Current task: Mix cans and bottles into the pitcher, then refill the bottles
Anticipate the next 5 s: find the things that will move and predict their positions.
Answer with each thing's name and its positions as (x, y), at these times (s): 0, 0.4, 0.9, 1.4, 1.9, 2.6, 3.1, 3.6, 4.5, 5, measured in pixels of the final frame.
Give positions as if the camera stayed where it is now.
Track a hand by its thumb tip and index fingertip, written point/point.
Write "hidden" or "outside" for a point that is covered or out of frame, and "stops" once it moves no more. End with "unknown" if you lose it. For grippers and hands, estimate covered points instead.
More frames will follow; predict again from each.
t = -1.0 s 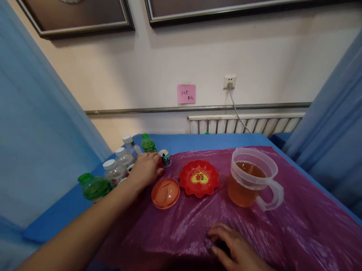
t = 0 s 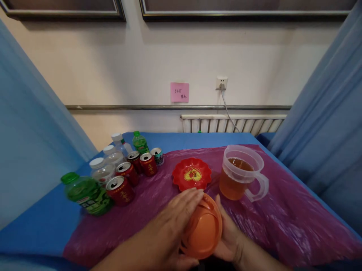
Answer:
orange pitcher lid: (201, 227) (213, 213) (215, 195) (203, 204) (194, 201) (209, 189) (219, 212) (251, 151) (232, 149) (231, 152)
left hand: (193, 263)/(200, 197) (206, 247)/(207, 182) (203, 216)/(198, 184) (194, 188)/(199, 187) (194, 192)/(194, 195) (188, 186)/(190, 190) (196, 197)/(199, 198) (220, 174)/(216, 158) (240, 182)/(218, 154) (239, 185)/(220, 157)
right hand: (217, 195)/(187, 207) (230, 196)/(205, 196) (234, 183)/(204, 187) (218, 190)/(201, 195) (205, 213)/(200, 183) (233, 178)/(207, 179) (241, 251)/(223, 179) (248, 163)/(245, 134) (224, 155)/(234, 145) (223, 161)/(232, 147)

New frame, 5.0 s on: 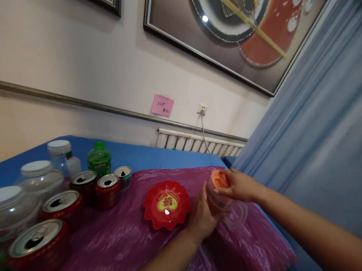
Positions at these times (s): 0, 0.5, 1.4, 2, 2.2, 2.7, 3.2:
orange pitcher lid: (220, 180) (221, 179) (226, 184) (245, 167) (237, 161) (220, 165) (217, 171)
clear plastic pitcher: (218, 198) (218, 198) (222, 200) (238, 183) (231, 176) (217, 183) (215, 187)
left hand: (227, 216)/(206, 183) (226, 214)/(207, 183) (223, 214)/(207, 188) (215, 204)/(209, 197) (228, 232)/(220, 216) (230, 250)/(223, 226) (236, 269)/(228, 238)
right hand: (215, 190)/(219, 173) (218, 187)/(220, 170) (244, 191)/(240, 186) (262, 175)/(263, 173) (251, 169)/(254, 168) (234, 171)/(236, 172) (232, 177)/(232, 178)

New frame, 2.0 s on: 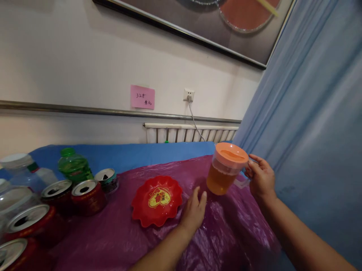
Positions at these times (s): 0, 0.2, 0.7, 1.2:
orange pitcher lid: (231, 154) (224, 149) (205, 155) (203, 162)
clear plastic pitcher: (225, 172) (218, 165) (202, 174) (202, 179)
left hand: (205, 194)/(200, 187) (220, 220)/(213, 204) (222, 236)/(216, 213) (228, 253)/(221, 224)
right hand: (248, 160)/(251, 157) (238, 154)/(242, 153) (221, 159)/(224, 159) (218, 166)/(219, 166)

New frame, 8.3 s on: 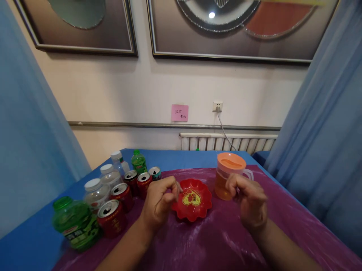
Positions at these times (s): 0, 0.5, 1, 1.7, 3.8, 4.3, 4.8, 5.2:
left hand: (171, 197)/(175, 203) (157, 147)/(167, 167) (160, 153)/(167, 174) (155, 162)/(164, 181) (189, 177)/(187, 183) (190, 193)/(190, 194) (158, 189)/(159, 183) (155, 180)/(153, 176)

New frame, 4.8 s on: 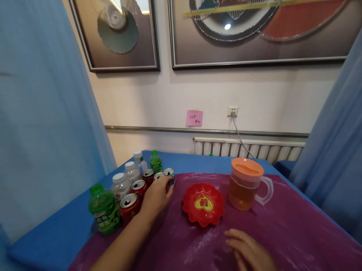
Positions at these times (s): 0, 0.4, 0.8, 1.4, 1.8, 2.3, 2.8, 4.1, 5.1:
orange pitcher lid: (247, 168) (247, 168) (247, 168) (247, 168) (247, 168) (247, 168) (247, 168) (254, 159) (235, 187)
clear plastic pitcher: (244, 187) (244, 187) (244, 187) (244, 187) (244, 187) (244, 187) (244, 187) (250, 179) (247, 216)
small teal can: (170, 175) (170, 175) (173, 176) (182, 165) (200, 183) (207, 188) (206, 192) stops
left hand: (172, 186)/(173, 181) (169, 177)/(168, 174) (175, 173)/(173, 169) (185, 170)/(182, 159) (203, 184)/(197, 171) (214, 195)/(206, 177) (207, 199)/(205, 183) (206, 199)/(204, 184) (209, 202)/(206, 185)
right hand: (242, 247)/(229, 243) (247, 241)/(237, 238) (248, 241)/(238, 240) (248, 242)/(239, 243) (255, 237)/(247, 240) (207, 205)/(212, 181) (207, 205)/(209, 183) (271, 164)/(277, 177) (252, 185)/(265, 200)

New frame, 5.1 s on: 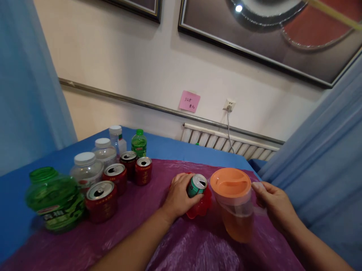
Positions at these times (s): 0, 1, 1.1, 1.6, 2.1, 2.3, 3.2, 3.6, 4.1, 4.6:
right hand: (251, 183)/(258, 197) (245, 183)/(254, 196) (245, 183)/(253, 196) (245, 184)/(255, 197) (247, 181)/(256, 193) stops

